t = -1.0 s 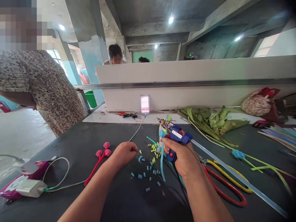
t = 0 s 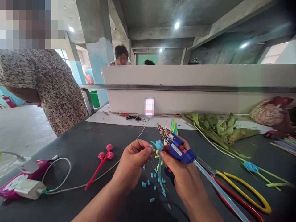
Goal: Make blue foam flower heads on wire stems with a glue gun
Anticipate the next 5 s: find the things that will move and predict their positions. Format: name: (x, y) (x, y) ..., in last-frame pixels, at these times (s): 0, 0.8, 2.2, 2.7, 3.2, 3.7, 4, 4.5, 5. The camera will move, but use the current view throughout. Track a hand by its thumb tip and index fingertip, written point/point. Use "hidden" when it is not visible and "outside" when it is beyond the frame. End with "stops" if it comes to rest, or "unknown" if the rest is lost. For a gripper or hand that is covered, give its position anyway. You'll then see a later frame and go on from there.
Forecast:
blue glue gun: (179, 149) (176, 151) (175, 151) (175, 152) (175, 150) (180, 145) (188, 144) (189, 143) (179, 144)
blue flower head on blue stem: (160, 164) (155, 166) (155, 168) (155, 168) (156, 169) (160, 165) (167, 162) (168, 165) (162, 167)
left hand: (154, 148)/(149, 149) (152, 148)/(150, 153) (152, 148)/(148, 151) (150, 147)/(146, 151) (145, 145)/(143, 151) (145, 154)/(147, 152) (141, 150)/(143, 153) (143, 165)/(150, 166) (153, 170)/(161, 174)
right hand: (161, 150)/(171, 138) (159, 152)/(164, 149) (157, 153)/(161, 150) (157, 154)/(161, 150) (157, 153)/(161, 150) (164, 149)/(167, 150) (171, 145)/(174, 145) (171, 145)/(175, 144) (164, 146)/(169, 147)

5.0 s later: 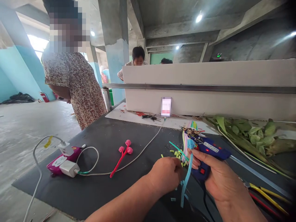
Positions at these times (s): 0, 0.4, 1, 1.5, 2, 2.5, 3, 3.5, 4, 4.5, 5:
blue glue gun: (210, 149) (204, 149) (202, 151) (201, 151) (198, 153) (199, 153) (206, 154) (209, 156) (201, 155) (215, 150) (208, 150)
blue flower head on blue stem: (189, 170) (184, 170) (179, 170) (175, 170) (173, 171) (174, 171) (170, 170) (171, 167) (176, 159) (173, 169) (152, 170)
left hand: (176, 171)/(184, 177) (174, 161)/(182, 158) (185, 154)/(179, 154) (182, 155)/(177, 154) (180, 152)/(177, 155) (181, 152)/(179, 156) (176, 147)/(175, 156) (172, 144)/(173, 151) (176, 149)/(177, 152) (168, 143)/(166, 147) (165, 152)/(160, 153)
right hand: (191, 149)/(197, 151) (186, 150)/(190, 150) (184, 151)/(188, 149) (182, 151)/(186, 150) (184, 152)/(194, 143) (184, 152)/(195, 146) (189, 150)/(197, 149) (191, 152)/(192, 152) (184, 153)/(186, 151) (194, 149)/(196, 151) (190, 148)/(189, 152)

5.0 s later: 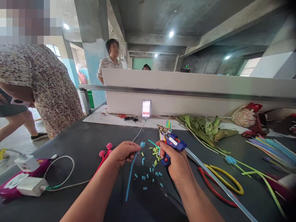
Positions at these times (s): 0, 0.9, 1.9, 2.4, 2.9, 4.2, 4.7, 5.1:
blue glue gun: (174, 141) (167, 153) (162, 157) (164, 157) (164, 157) (184, 149) (184, 148) (181, 150)
blue flower head on blue stem: (132, 166) (144, 152) (141, 154) (141, 155) (140, 155) (167, 148) (165, 147) (162, 147)
left hand: (144, 147)/(139, 149) (144, 138)/(141, 142) (145, 141)/(142, 143) (145, 141)/(141, 144) (146, 141)/(142, 144) (172, 148)/(168, 148) (137, 169)/(141, 173) (137, 173)/(140, 179)
right hand: (162, 142)/(161, 145) (155, 151)/(158, 150) (152, 155)/(157, 157) (154, 155)/(158, 156) (154, 156)/(158, 160) (169, 148)/(171, 144) (169, 148)/(171, 146) (166, 150)/(167, 148)

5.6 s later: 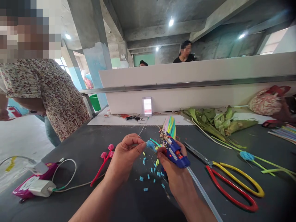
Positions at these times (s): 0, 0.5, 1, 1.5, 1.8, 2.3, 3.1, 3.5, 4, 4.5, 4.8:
blue glue gun: (175, 152) (173, 152) (170, 153) (170, 154) (170, 154) (164, 157) (167, 154) (168, 153) (168, 154) (165, 155) (163, 156)
blue flower head on blue stem: (154, 149) (153, 150) (152, 151) (152, 152) (151, 151) (150, 153) (148, 155) (149, 157) (147, 157) (145, 156) (144, 155)
left hand: (145, 144)/(143, 145) (148, 146)/(147, 147) (147, 144)/(147, 146) (146, 144)/(145, 145) (140, 140)/(143, 140) (148, 146)/(148, 148) (131, 143)/(143, 143) (145, 156)/(146, 148) (141, 152)/(145, 149) (142, 156)/(147, 153) (147, 158)/(148, 161)

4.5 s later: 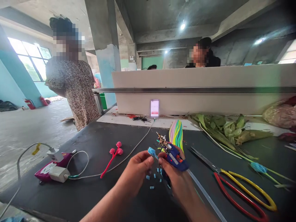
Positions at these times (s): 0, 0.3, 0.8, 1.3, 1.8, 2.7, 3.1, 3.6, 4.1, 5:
blue glue gun: (173, 157) (172, 157) (179, 153) (169, 152) (160, 155) (170, 179) stops
blue flower head on blue stem: (155, 155) (154, 154) (147, 185) (152, 191) stops
left hand: (153, 155)/(157, 153) (157, 157)/(158, 160) (157, 165)/(151, 169) (155, 165)/(150, 171) (165, 176)/(162, 188) (159, 156)/(155, 159) (180, 156)/(184, 156) (174, 147)/(177, 146) (174, 158)/(175, 149) (172, 153)/(171, 149)
right hand: (161, 157)/(168, 147) (160, 156)/(168, 149) (165, 150)/(175, 148) (161, 155)/(168, 152) (162, 162)/(165, 152) (178, 202)/(172, 174) (207, 156)/(204, 161) (192, 150)/(191, 147) (180, 149)/(179, 146) (178, 152)/(179, 150)

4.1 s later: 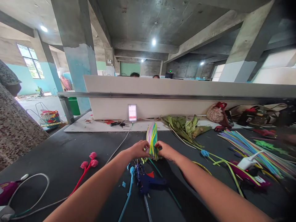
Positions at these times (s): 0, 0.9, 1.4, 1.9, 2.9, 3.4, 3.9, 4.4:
red and yellow handled scissors: (197, 170) (197, 170) (197, 170) (197, 170) (197, 170) (178, 179) (155, 191) (123, 207)
light blue pipe cleaner: hidden hidden (146, 147) (88, 158) (65, 210) (67, 220) (80, 210) (80, 218)
left hand: (149, 158)/(149, 149) (147, 153)/(147, 149) (145, 157)/(144, 156) (68, 166)/(64, 164) (86, 177)/(85, 183) (97, 174)/(95, 181) (97, 175)/(93, 181) (100, 176)/(97, 185)
right hand: (154, 149)/(153, 146) (153, 151)/(153, 150) (150, 149)/(152, 147) (110, 159)/(110, 159) unknown

